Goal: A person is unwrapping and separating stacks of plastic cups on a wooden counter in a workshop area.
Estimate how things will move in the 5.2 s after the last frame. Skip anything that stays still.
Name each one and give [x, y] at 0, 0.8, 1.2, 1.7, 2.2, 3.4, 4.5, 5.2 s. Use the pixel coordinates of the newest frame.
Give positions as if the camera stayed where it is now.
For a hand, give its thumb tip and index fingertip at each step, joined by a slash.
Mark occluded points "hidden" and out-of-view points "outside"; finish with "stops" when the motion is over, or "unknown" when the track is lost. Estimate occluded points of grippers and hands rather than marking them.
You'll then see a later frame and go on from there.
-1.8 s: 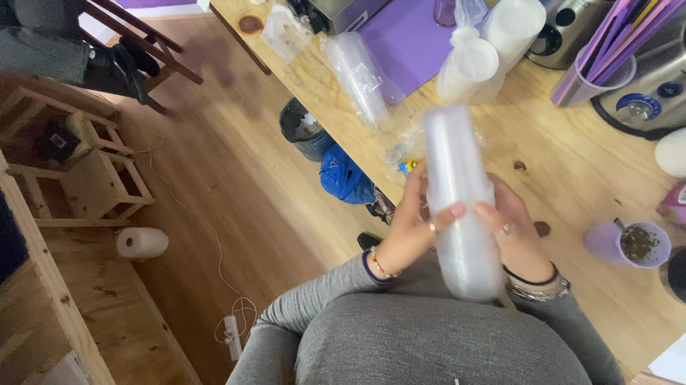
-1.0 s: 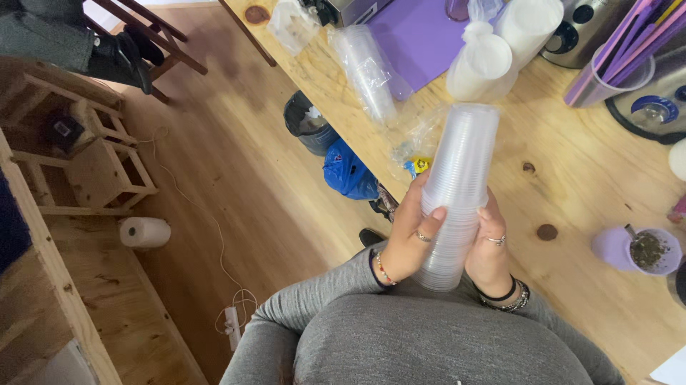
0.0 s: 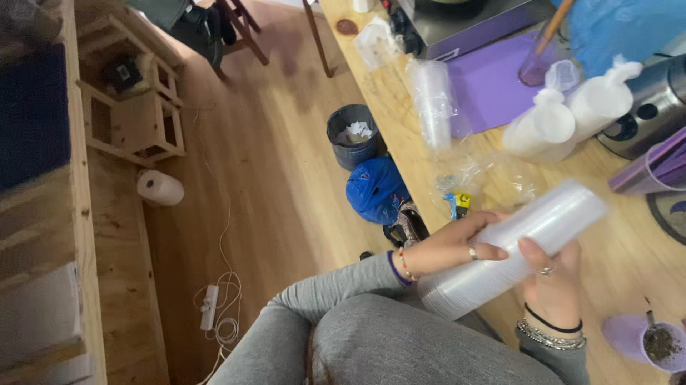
tall stack of clear plastic cups: [512, 250] [499, 251] [511, 260] [521, 266] [507, 259] [504, 247] [510, 259] [497, 247]
left hand: [503, 260]/[511, 231] [491, 264]/[502, 245] [502, 274]/[498, 253] [508, 283]/[503, 263] [499, 277]/[498, 253] [484, 247]/[496, 213] [480, 254]/[502, 225] [466, 240]/[493, 223]
right hand: [522, 247]/[511, 221] [541, 215]/[533, 206] [524, 247]/[525, 227] [566, 230]/[582, 203] [602, 218]/[645, 204] [523, 265]/[528, 275] [527, 288]/[539, 299] [529, 292]/[530, 261]

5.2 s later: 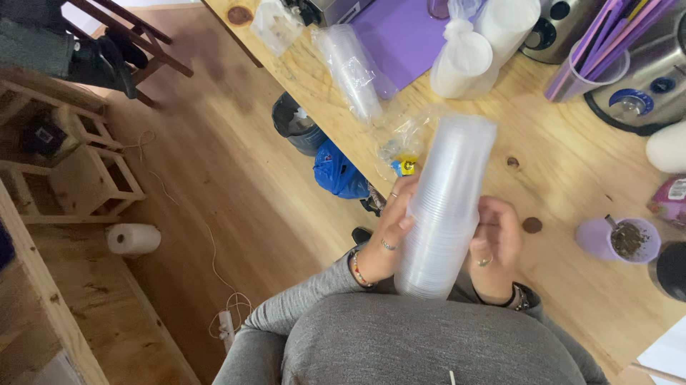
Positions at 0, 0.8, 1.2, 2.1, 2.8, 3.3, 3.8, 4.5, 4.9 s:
tall stack of clear plastic cups: [445, 206] [410, 211] [409, 207] [432, 196] [416, 193] [425, 194] [404, 182] [420, 253] [418, 249]
left hand: [405, 217]/[434, 183] [438, 141]/[435, 130] [423, 155]/[429, 145] [429, 188]/[408, 138] [406, 200]/[399, 177] [415, 204]/[409, 190] [393, 169]/[401, 168] [455, 278]/[423, 246] [449, 262]/[425, 239]
right hand: [487, 241]/[484, 206] [416, 245]/[440, 207] [416, 238]/[439, 200] [434, 221]/[468, 192] [443, 202]/[449, 191] [453, 204]/[457, 191] [439, 198]/[432, 183] [451, 243]/[438, 219] [442, 235]/[434, 221]

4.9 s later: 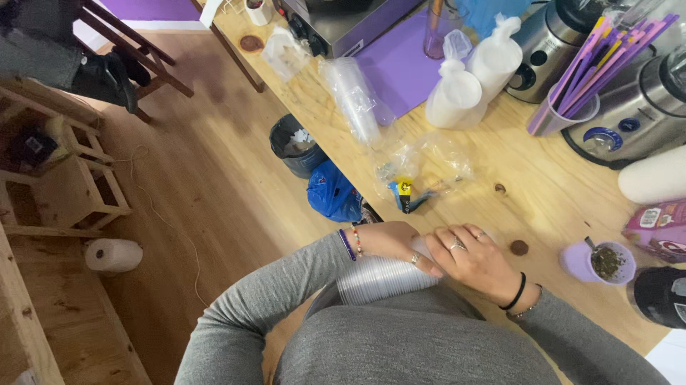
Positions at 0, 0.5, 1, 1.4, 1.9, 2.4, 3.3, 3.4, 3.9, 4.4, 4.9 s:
tall stack of clear plastic cups: [413, 267] [412, 265] [410, 265] [398, 268] [391, 241] [346, 233] [430, 210] [434, 215] [452, 240] [432, 234] [431, 234]
single clear plastic cup: hidden hidden hidden [468, 240] [497, 207] stops
left hand: [443, 278]/[419, 259] [437, 277]/[438, 254] [441, 283]/[436, 256] [437, 277]/[418, 254] [411, 230]/[405, 221] [347, 210]/[365, 199] [426, 258]/[407, 197] [421, 263]/[406, 198] [445, 244]/[452, 223] [425, 241]/[433, 208] [424, 238]/[433, 211]
right hand: [435, 255]/[428, 241] [432, 284]/[419, 238] [441, 282]/[421, 242] [453, 279]/[434, 241] [466, 226]/[451, 212] [426, 204]/[420, 187] [449, 193]/[448, 171] [457, 203]/[453, 185] [515, 202]/[500, 185] [455, 244]/[469, 200] [438, 249]/[457, 206]

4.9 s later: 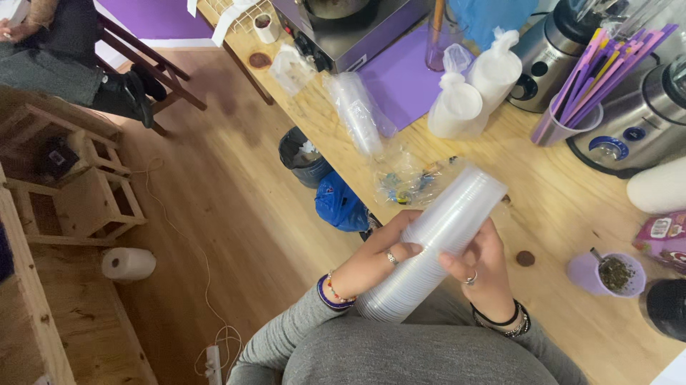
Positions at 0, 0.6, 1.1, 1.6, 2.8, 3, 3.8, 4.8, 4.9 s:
tall stack of clear plastic cups: [431, 245] [431, 247] [425, 248] [430, 252] [438, 254] [429, 247] [443, 251] [432, 252] [435, 252]
single clear plastic cup: hidden hidden hidden hidden [520, 186] [579, 167] hidden hidden hidden
left hand: [422, 249]/[432, 221] [421, 246]/[434, 225] [417, 244]/[431, 225] [420, 249]/[436, 224] [436, 247]/[455, 206] [417, 240]/[433, 218] [431, 266]/[444, 229] [417, 259]/[432, 219] [419, 260]/[434, 219]
right hand: [439, 260]/[458, 216] [457, 263]/[475, 255] [459, 263]/[458, 254] [472, 273]/[465, 265] [518, 190]/[539, 154] [573, 172]/[649, 137] [531, 262]/[553, 208] [449, 277]/[470, 221] [450, 281]/[476, 223]

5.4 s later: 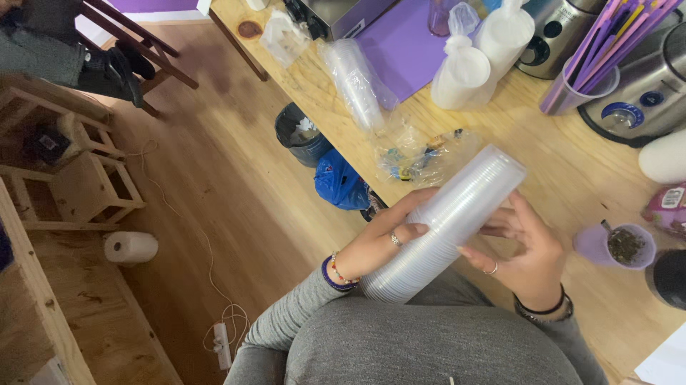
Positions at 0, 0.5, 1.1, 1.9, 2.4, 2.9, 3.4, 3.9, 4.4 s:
tall stack of clear plastic cups: [442, 226] [447, 231] [429, 219] [430, 213] [427, 214] [433, 217] [461, 232] stops
single clear plastic cup: hidden [501, 187] [586, 154] [495, 191] [473, 174] stops
left hand: [425, 234]/[443, 199] [425, 235]/[435, 214] [416, 212]/[428, 203] [416, 223]/[424, 193] [416, 221]/[422, 182] [415, 226]/[419, 182] [454, 256]/[437, 203] [455, 256]/[450, 215] [460, 271]/[462, 230]
right hand: [461, 254]/[508, 193] [489, 254]/[500, 235] [535, 178]/[596, 161] [498, 199]/[528, 184] [445, 240]/[442, 201] [443, 240]/[446, 191] [459, 227]/[472, 181] [483, 226]/[480, 175] [480, 236]/[476, 184]

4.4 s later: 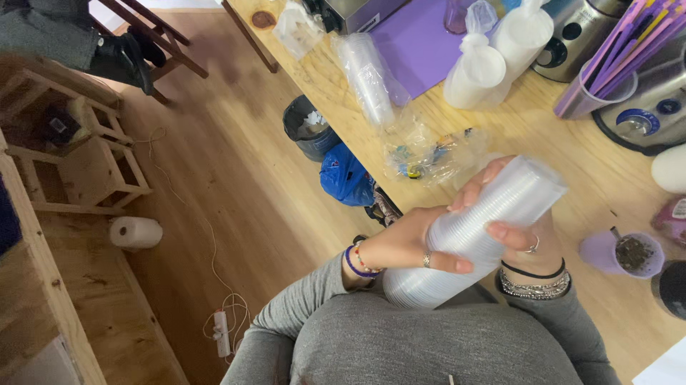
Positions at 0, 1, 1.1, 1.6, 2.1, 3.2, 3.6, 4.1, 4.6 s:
tall stack of clear plastic cups: [474, 234] [468, 235] [470, 235] [465, 233] [467, 233] [419, 218] [407, 217] [399, 224] [393, 224]
left hand: [469, 271]/[471, 231] [469, 276]/[460, 242] [466, 275]/[461, 241] [467, 272]/[456, 230] [466, 267]/[467, 232] [416, 190]/[421, 170] [419, 172]/[425, 149] [398, 167]/[410, 150] [376, 169]/[402, 151]
right hand: [491, 238]/[489, 184] [485, 222]/[492, 181] [493, 222]/[496, 181] [495, 210]/[505, 163] [494, 217]/[504, 163] [424, 240]/[424, 177] [419, 238]/[417, 176] [417, 247]/[408, 188] [421, 247]/[409, 210]

